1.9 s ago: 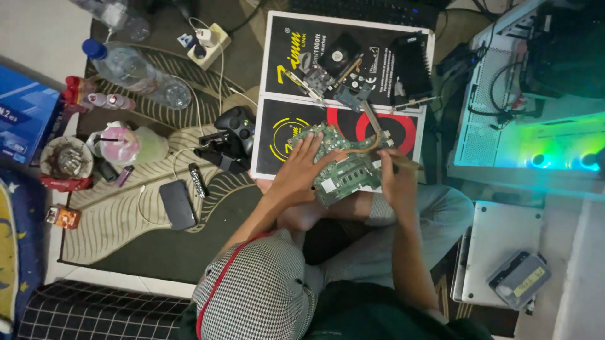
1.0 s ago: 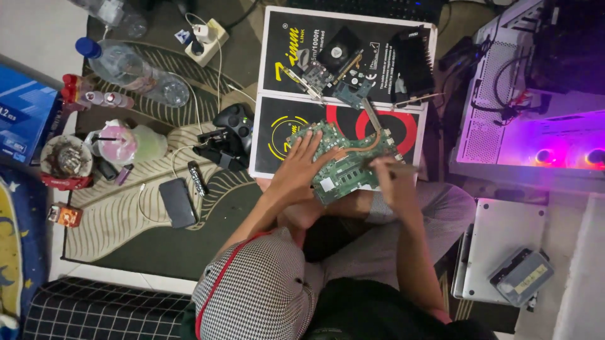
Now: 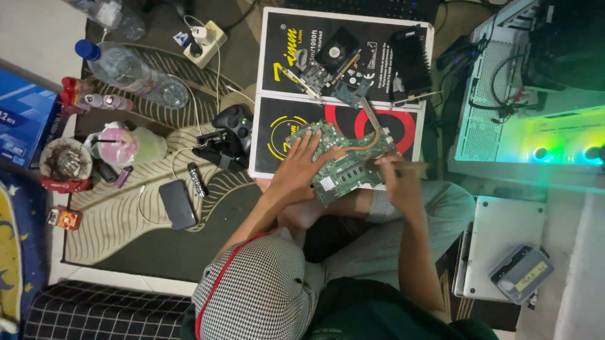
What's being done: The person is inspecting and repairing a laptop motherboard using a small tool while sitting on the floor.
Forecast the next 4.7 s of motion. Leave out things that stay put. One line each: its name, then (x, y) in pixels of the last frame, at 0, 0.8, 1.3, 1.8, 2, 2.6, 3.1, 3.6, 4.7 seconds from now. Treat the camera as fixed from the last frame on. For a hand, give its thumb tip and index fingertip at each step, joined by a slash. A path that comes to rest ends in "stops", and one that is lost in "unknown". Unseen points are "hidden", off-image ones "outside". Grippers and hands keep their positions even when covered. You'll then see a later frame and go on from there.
small wooden-handled brush: (401, 165) (410, 166) (417, 160) (401, 167) (404, 165) (418, 156) (412, 154) (421, 153) (421, 153)
right hand: (386, 157)/(377, 162) (395, 157)/(388, 160) (399, 154)/(389, 159) (388, 157)/(378, 163) (388, 157)/(378, 162) (400, 147)/(389, 158) (398, 144)/(388, 148) (412, 140)/(398, 156) (410, 140)/(392, 151)

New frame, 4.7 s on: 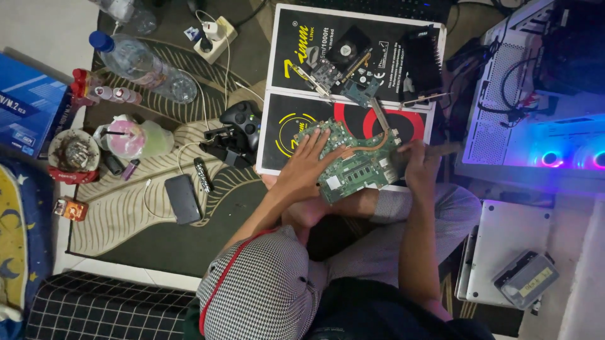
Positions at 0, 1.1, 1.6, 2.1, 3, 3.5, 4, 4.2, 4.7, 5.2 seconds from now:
small wooden-handled brush: (428, 154) (424, 155) (424, 155) (423, 154) (420, 156) (418, 157) (416, 156) (417, 157) (400, 167) (402, 168)
right hand: (417, 140)/(399, 151) (412, 138)/(397, 146) (412, 140)/(396, 148) (414, 142)/(396, 154) (407, 142)/(392, 150) (408, 145)/(392, 155) (407, 144)/(391, 156) (403, 144)/(390, 154) (373, 154)/(374, 162) (386, 154)/(376, 168)

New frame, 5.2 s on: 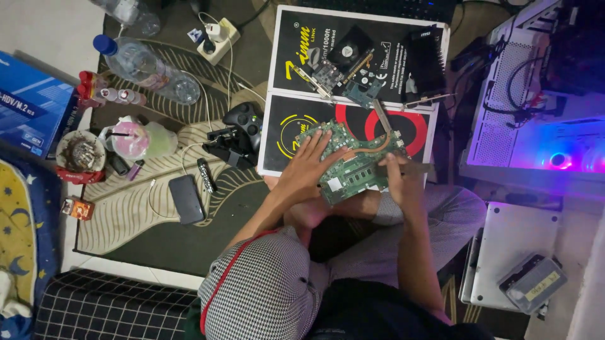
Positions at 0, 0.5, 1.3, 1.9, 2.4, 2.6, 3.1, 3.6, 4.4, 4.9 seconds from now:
small wooden-handled brush: (406, 169) (406, 171) (405, 169) (406, 170) (405, 167) (404, 169) (404, 167) (404, 168) (399, 170) (392, 172)
right hand: (390, 155)/(380, 168) (391, 155)/(379, 167) (389, 156)/(379, 168) (390, 157)/(380, 169) (387, 156)/(377, 169) (384, 154)/(374, 165) (382, 154)/(373, 162) (387, 155)/(376, 163) (377, 156)/(370, 160) (367, 161)/(366, 165)

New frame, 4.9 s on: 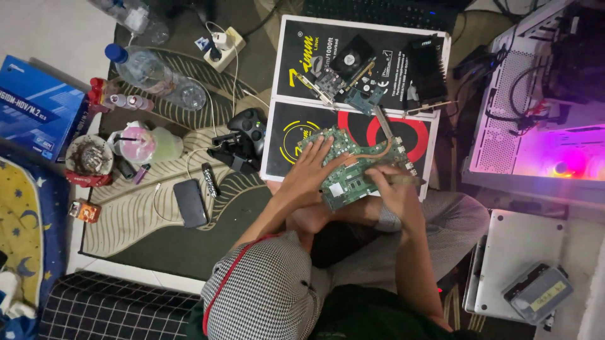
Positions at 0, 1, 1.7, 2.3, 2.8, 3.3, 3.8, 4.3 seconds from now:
small wooden-handled brush: (393, 178) (396, 176) (391, 177) (389, 174) (390, 174) (378, 186) (388, 172) (375, 176)
right hand: (369, 168)/(368, 172) (374, 167)/(369, 162) (365, 172)/(366, 158) (368, 171)/(367, 158) (370, 170)/(370, 155) (359, 182)/(356, 167) (366, 170)/(364, 158) (356, 170)/(353, 158)

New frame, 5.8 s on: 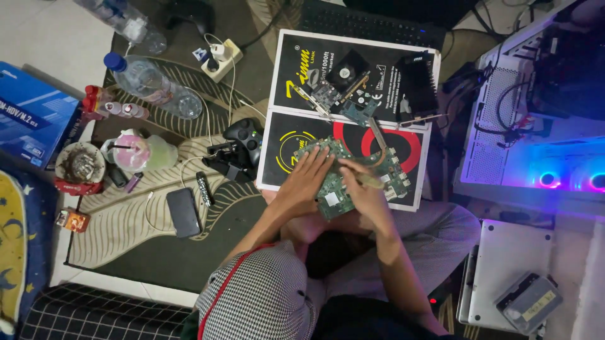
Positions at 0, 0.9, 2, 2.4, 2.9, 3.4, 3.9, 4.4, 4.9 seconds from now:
small wooden-handled brush: (363, 178) (364, 176) (366, 178) (380, 178) (376, 179) (379, 180) (377, 176) (371, 179) (392, 172)
right hand: (341, 172)/(337, 163) (342, 167)/(338, 154) (350, 171)/(344, 161) (359, 169)/(355, 159) (359, 169)/(355, 160) (360, 174)/(353, 167) (359, 168)/(353, 164) (351, 174)/(346, 170) (370, 167)/(365, 172)

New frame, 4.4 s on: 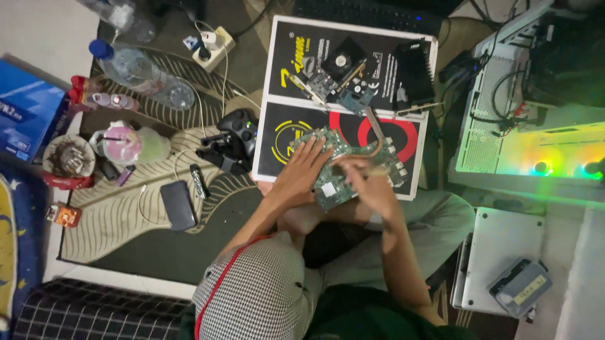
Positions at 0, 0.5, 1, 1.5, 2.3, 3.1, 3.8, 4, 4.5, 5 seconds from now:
small wooden-handled brush: (368, 171) (389, 164) (372, 171) (389, 167) (367, 156) (366, 157) (366, 152) (363, 156) (369, 152) (360, 158)
left hand: (309, 194)/(332, 148) (306, 195)/(333, 151) (308, 186)/(329, 152) (306, 179)/(330, 154) (312, 186)/(330, 141) stops
right hand: (348, 165)/(343, 162) (367, 159)/(362, 164) (355, 168)/(350, 173) (367, 158)/(362, 160) (345, 151)/(343, 144) (347, 148)/(342, 147) (347, 146)/(340, 143) (344, 149)/(338, 144) (352, 146)/(343, 143) (345, 151)/(338, 151)

